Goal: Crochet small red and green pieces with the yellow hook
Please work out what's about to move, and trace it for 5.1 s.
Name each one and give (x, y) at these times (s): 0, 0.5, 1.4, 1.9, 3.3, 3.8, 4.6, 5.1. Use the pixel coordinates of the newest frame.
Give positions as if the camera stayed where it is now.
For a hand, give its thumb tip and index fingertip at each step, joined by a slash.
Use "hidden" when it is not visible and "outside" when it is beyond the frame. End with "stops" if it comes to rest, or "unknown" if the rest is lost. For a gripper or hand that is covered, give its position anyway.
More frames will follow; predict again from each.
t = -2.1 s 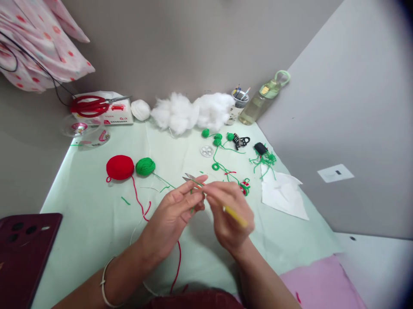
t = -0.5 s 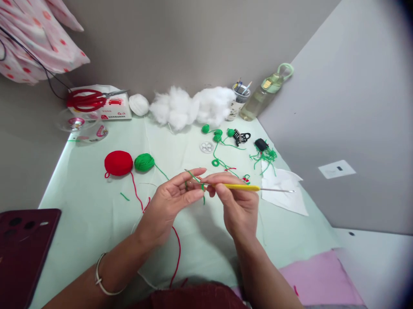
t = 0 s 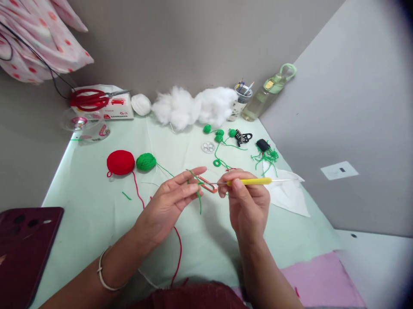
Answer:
yellow-handled crochet hook: (249, 182) (257, 185) (246, 182) (245, 184) (245, 179) (240, 188) (219, 216) (240, 176)
left hand: (202, 183)/(206, 169) (205, 186)/(212, 174) (204, 182)/(202, 164) (209, 189)/(210, 171) (201, 184)/(207, 170) (207, 184)/(207, 169) (207, 186)/(198, 163) (205, 186)/(205, 167)
right hand: (233, 178)/(223, 181) (235, 181)/(224, 181) (227, 182)/(215, 182) (226, 181)/(217, 182) (225, 176)/(219, 176) (216, 183)/(208, 181) (205, 192)/(195, 186) (227, 173)/(217, 179)

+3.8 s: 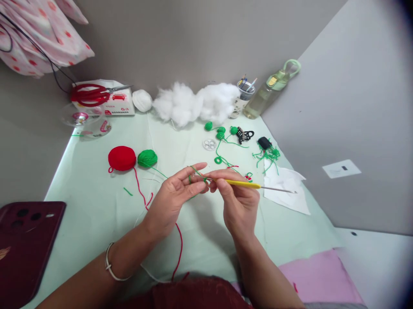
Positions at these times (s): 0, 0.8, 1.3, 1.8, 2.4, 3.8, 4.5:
yellow-handled crochet hook: (242, 184) (220, 211) (242, 172) (246, 173) (242, 214) (217, 218) (239, 199)
left hand: (208, 180)/(208, 165) (208, 182)/(199, 159) (206, 182)/(207, 164) (206, 182)/(207, 166) (201, 179)/(200, 161) (206, 179)/(207, 166) (205, 179)/(209, 172)
right hand: (218, 179)/(210, 176) (206, 187)/(197, 182) (229, 169)/(219, 175) (233, 172)/(220, 177) (217, 196)/(204, 192) (206, 191)/(197, 185) (215, 186)/(207, 182)

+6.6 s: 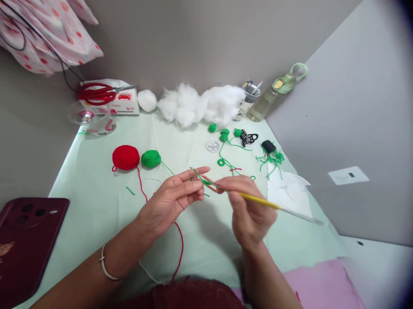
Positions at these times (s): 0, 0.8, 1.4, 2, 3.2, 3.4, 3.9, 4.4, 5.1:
yellow-handled crochet hook: (257, 199) (256, 188) (233, 209) (250, 190) (249, 225) (239, 220) (252, 196) (255, 183) (235, 213)
small green crochet piece with working yarn: (206, 182) (204, 180) (205, 182) (214, 186) (209, 187) (209, 183) (209, 186) (206, 184) (205, 186)
left hand: (206, 182)/(211, 170) (205, 178)/(208, 171) (208, 180)/(213, 173) (213, 188)/(214, 170) (211, 185)/(208, 163) (209, 183)/(214, 171) (209, 183)/(211, 169) (206, 181)/(210, 172) (212, 184)/(210, 166)
right hand: (227, 190)/(216, 185) (234, 183)/(225, 180) (215, 189)/(208, 183) (226, 182)/(219, 181) (216, 200)/(209, 193) (216, 195)/(208, 188) (224, 189)/(213, 185) (240, 180)/(230, 181) (213, 190)/(204, 185)

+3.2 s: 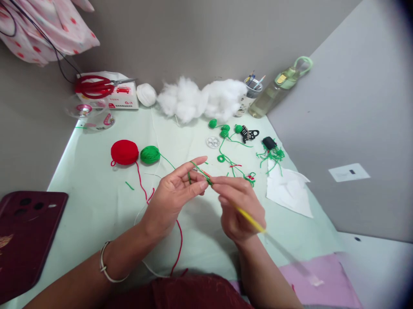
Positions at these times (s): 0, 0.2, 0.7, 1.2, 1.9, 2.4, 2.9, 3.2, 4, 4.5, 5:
yellow-handled crochet hook: (249, 219) (239, 214) (252, 190) (256, 178) (235, 207) (232, 215) (242, 180) (250, 208) (257, 178) (230, 223) (245, 185)
left hand: (210, 179)/(208, 158) (209, 177)/(214, 166) (209, 177)/(210, 163) (206, 175)/(210, 166) (212, 179)/(210, 161) (209, 178)/(214, 170) (209, 181)/(205, 156) (211, 178)/(211, 162) (207, 176)/(210, 164) (207, 176)/(206, 160) (210, 179)/(210, 161)
right hand: (216, 194)/(209, 186) (215, 190)/(208, 182) (224, 183)/(212, 179) (240, 174)/(230, 175) (212, 184)/(204, 178) (212, 189)/(205, 183) (225, 178)/(214, 177) (221, 184)/(216, 177) (240, 175)/(226, 177) (209, 191)/(198, 185) (223, 178)/(213, 177)

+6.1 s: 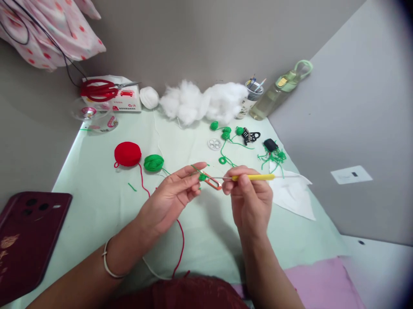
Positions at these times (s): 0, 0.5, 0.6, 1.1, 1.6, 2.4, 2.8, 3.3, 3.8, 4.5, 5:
yellow-handled crochet hook: (254, 178) (255, 185) (252, 177) (256, 176) (260, 204) (256, 186) (253, 181) (255, 203) (256, 177) (258, 181) (258, 205)
small green crochet piece with working yarn: (202, 177) (218, 182) (217, 183) (216, 187) (211, 185) (214, 183) (213, 184) (217, 184) (214, 187) (213, 186) (210, 186)
left hand: (203, 175)/(206, 165) (213, 183)/(213, 164) (212, 182)/(213, 165) (211, 180)/(214, 169) (209, 179)/(209, 169) (212, 182)/(212, 164) (212, 183)/(212, 168) (214, 185)/(206, 162) (209, 179)/(207, 162) stops
right hand: (241, 173)/(229, 174) (232, 178)/(226, 176) (238, 174)/(228, 175) (243, 174)/(229, 179) (232, 193)/(219, 188) (238, 182)/(227, 181) (237, 178)/(227, 178) (225, 186)/(221, 181) (244, 176)/(230, 177) (244, 178)/(230, 179) (230, 193)/(218, 186)

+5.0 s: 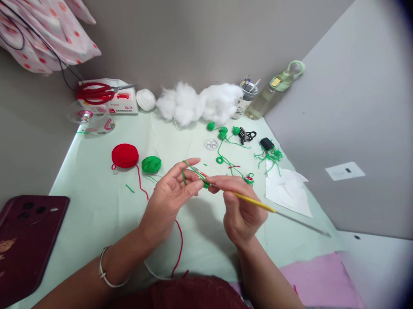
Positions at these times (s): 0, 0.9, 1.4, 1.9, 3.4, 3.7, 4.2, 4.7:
yellow-handled crochet hook: (252, 201) (249, 185) (217, 220) (241, 203) (252, 177) (253, 181) (250, 185) (250, 178)
left hand: (204, 178)/(200, 161) (209, 183)/(209, 167) (209, 181)/(209, 166) (209, 183)/(203, 159) (205, 179)/(208, 170) (203, 179)/(206, 170) (208, 182)/(206, 166) (205, 183)/(208, 170)
right hand: (225, 191)/(213, 184) (230, 182)/(218, 182) (208, 191)/(200, 186) (212, 188)/(203, 183) (240, 176)/(227, 177) (239, 178)/(226, 178) (234, 182)/(221, 179) (237, 176)/(223, 179)

